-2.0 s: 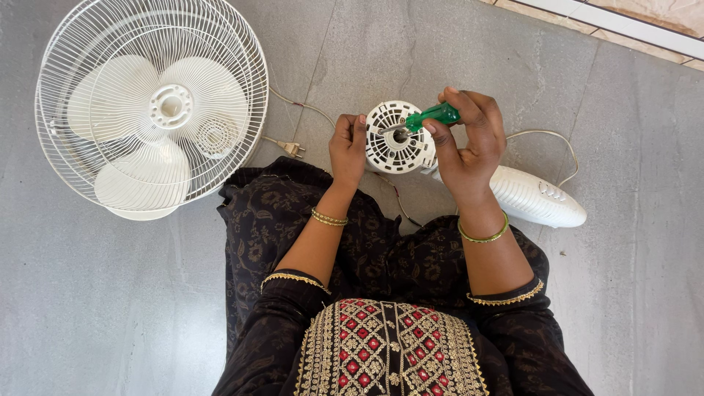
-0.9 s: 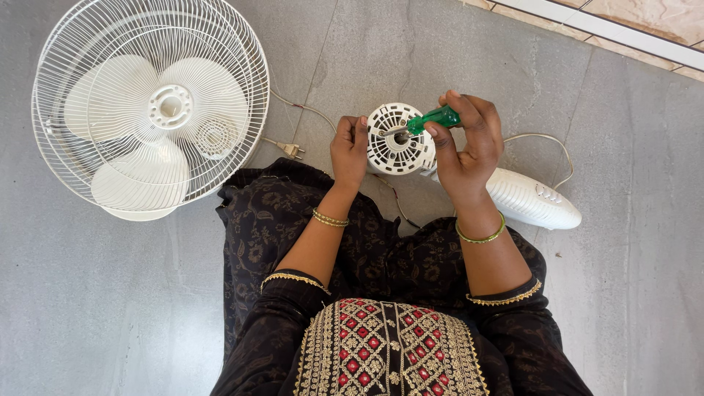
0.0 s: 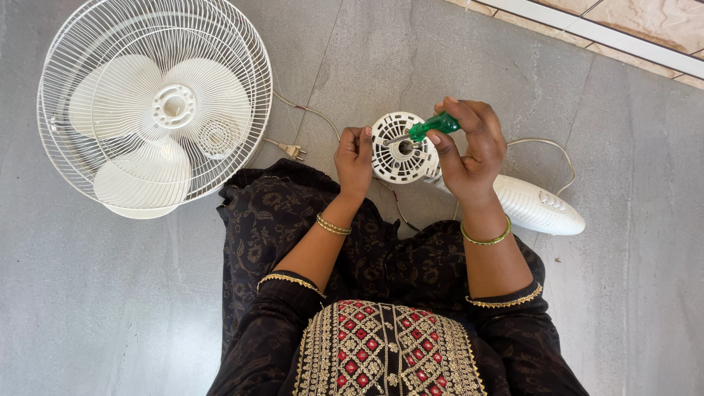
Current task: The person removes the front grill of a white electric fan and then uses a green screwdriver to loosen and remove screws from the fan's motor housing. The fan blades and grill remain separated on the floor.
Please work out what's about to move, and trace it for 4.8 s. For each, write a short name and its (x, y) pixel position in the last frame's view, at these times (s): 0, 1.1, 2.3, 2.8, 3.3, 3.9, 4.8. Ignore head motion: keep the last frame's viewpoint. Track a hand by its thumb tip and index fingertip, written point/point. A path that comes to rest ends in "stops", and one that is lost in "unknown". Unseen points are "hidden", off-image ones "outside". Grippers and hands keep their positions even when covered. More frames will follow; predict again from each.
green-handled screwdriver: (426, 129) (459, 138) (462, 134) (454, 142) (438, 130) (448, 129) (445, 130)
white fan motor housing with stand: (405, 147) (427, 160) (429, 159) stops
left hand: (369, 131)/(370, 139) (401, 152)/(392, 149) (402, 151)/(394, 147) (420, 161)/(421, 131) (434, 152)/(419, 128) (440, 154)/(439, 132) (441, 159)/(431, 135)
right hand: (426, 129)/(445, 101) (493, 142)/(474, 124) (463, 123)/(483, 116) (475, 142)/(471, 137) (441, 148)/(475, 108) (456, 134)/(479, 107) (441, 142)/(460, 103)

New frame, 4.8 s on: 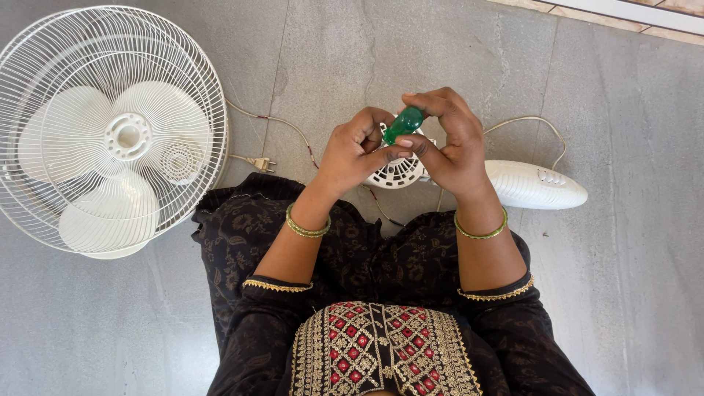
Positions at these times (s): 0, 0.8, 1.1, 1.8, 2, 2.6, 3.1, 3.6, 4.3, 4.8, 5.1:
green-handled screwdriver: (400, 126) (399, 127) (401, 129) (401, 124) (403, 127) (398, 128) (405, 126) (408, 126) (406, 117) (409, 115) (412, 112)
left hand: (403, 155)/(390, 132) (401, 150)/(395, 128) (404, 152)/(390, 132) (398, 147)/(397, 126) (397, 147)/(390, 125) (396, 147)/(382, 129) (404, 145)/(390, 127) (404, 149)/(391, 127) (401, 142)/(392, 122) (297, 93)/(327, 86) (297, 94)/(322, 87)
right hand: (395, 138)/(406, 99) (399, 143)/(402, 104) (386, 146)/(400, 103) (396, 138)/(405, 99) (384, 149)/(402, 104) (383, 145)/(397, 105) (383, 142)/(400, 102) (383, 142)/(404, 98) (393, 135)/(409, 88) (401, 126)/(413, 84) (409, 124)/(416, 81)

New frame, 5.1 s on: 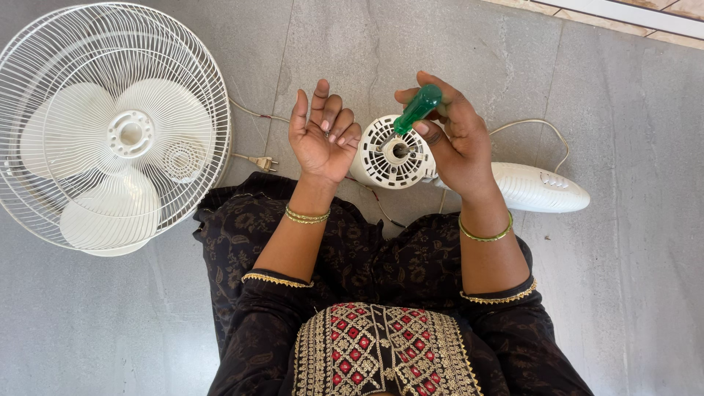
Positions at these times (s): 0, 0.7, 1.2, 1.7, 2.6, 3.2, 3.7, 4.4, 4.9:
green-handled screwdriver: (415, 112) (415, 112) (415, 112) (415, 116) (422, 114) (460, 114) (451, 107) (455, 104) (452, 112)
small metal screw: hidden hidden hidden hidden hidden (344, 138) (359, 151) stops
left hand: (300, 93)/(325, 86) (368, 114)/(390, 105) (393, 135)/(402, 127) (400, 143)/(394, 141) (378, 118)/(381, 117) (307, 107)/(339, 84) (316, 111)/(374, 80) stops
right hand: (412, 124)/(420, 81) (413, 124)/(420, 80) (407, 125)/(422, 79) (397, 129)/(418, 82) (395, 133)/(411, 108) (439, 122)/(463, 98) (451, 107)/(465, 84) (456, 100)/(468, 80) (442, 117)/(463, 93)

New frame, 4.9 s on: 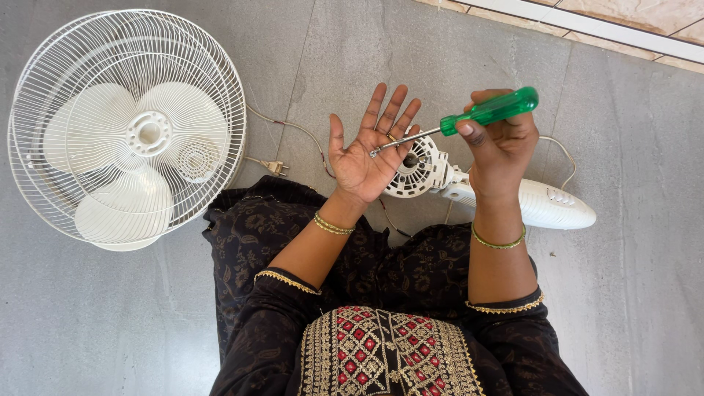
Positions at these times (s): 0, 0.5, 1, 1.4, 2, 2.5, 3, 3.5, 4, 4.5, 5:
green-handled screwdriver: (468, 120) (431, 164) (442, 162) (439, 167) (435, 173) (434, 172) (470, 148) (473, 117) (458, 114) (456, 115) (462, 118)
left hand: (329, 113)/(386, 86) (328, 112)/(383, 85) (329, 113)/(384, 85) (330, 113)/(384, 87) (333, 115)/(383, 93) (350, 113)/(392, 105) (347, 112)/(386, 104) (347, 106)/(376, 101) (352, 106)/(382, 103) stops
right hand: (457, 125)/(479, 102) (425, 177)/(426, 142) (431, 173)/(438, 142) (432, 180)/(437, 149) (430, 188)/(433, 157) (430, 186)/(430, 157) (458, 159)/(485, 121) (459, 121)/(486, 89) (443, 118)/(465, 89) (443, 120)/(460, 93) (450, 119)/(466, 105)

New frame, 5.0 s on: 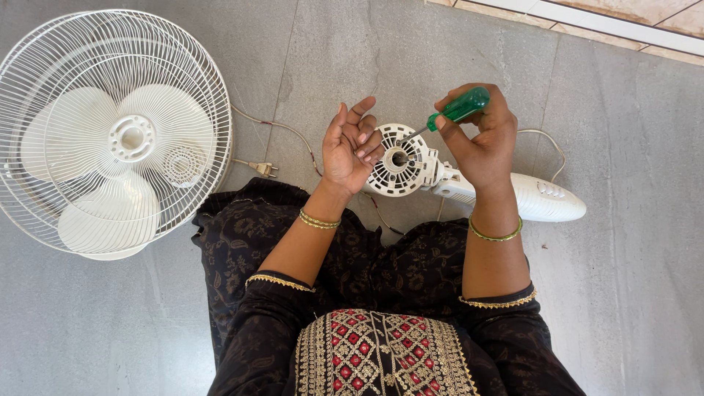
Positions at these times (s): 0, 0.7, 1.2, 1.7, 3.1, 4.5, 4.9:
green-handled screwdriver: (450, 114) (447, 125) (447, 126) (446, 123) (428, 134) (429, 130) (431, 126)
left hand: (341, 106)/(374, 103) (346, 108)/(379, 107) (346, 107)/(381, 107) (359, 112)/(388, 113) (406, 147)/(412, 140) stops
right hand: (438, 116)/(454, 101) (438, 130)/(450, 116) (437, 131)/(449, 115) (433, 132)/(446, 116) (432, 139)/(434, 104) (438, 136)/(445, 102) (418, 131)/(441, 86)

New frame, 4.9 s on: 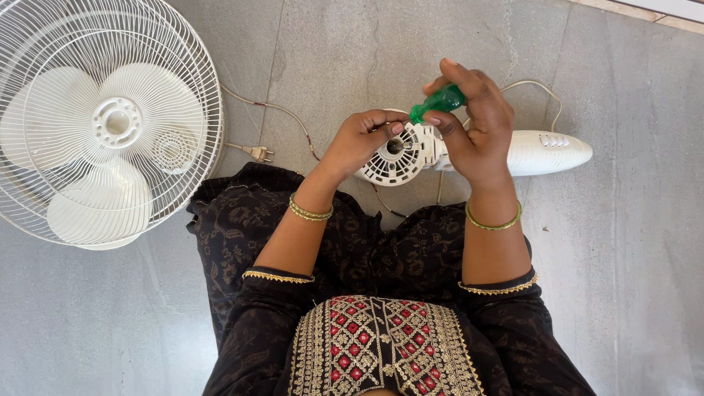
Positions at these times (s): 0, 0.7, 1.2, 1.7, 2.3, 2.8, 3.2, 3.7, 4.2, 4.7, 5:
green-handled screwdriver: (431, 107) (429, 102) (430, 106) (437, 110) (423, 99) (476, 150) (421, 173) (531, 182) (536, 215) (548, 237) (552, 244)
white fan motor housing with stand: (395, 148) (395, 148) (395, 148) (395, 148) (395, 148) (395, 148) (395, 148) (395, 148) (382, 115) (390, 122) (387, 126)
small metal screw: hidden hidden hidden hidden hidden (358, 133) hidden hidden hidden (525, 208) (525, 208)
small metal screw: hidden hidden hidden hidden (394, 119) (362, 135) hidden hidden hidden (529, 212) (529, 212)
left hand: (402, 127)/(410, 122) (403, 115)/(405, 95) (404, 118)/(415, 116) (406, 124)/(418, 121) (404, 126)/(414, 117) (350, 90)/(384, 77) (376, 105)/(416, 96) (425, 131)/(431, 117) (369, 116)/(358, 95) (378, 109)/(372, 113) (382, 117)/(378, 113)
right hand: (418, 113)/(442, 63) (426, 80)/(448, 76) (463, 100)/(437, 104) (453, 102)/(446, 101) (407, 97)/(416, 73) (443, 138)/(457, 135) (389, 165)/(395, 145) (513, 173)/(519, 169) (523, 205)/(526, 209) (548, 211)/(549, 211) (563, 214)/(564, 213)

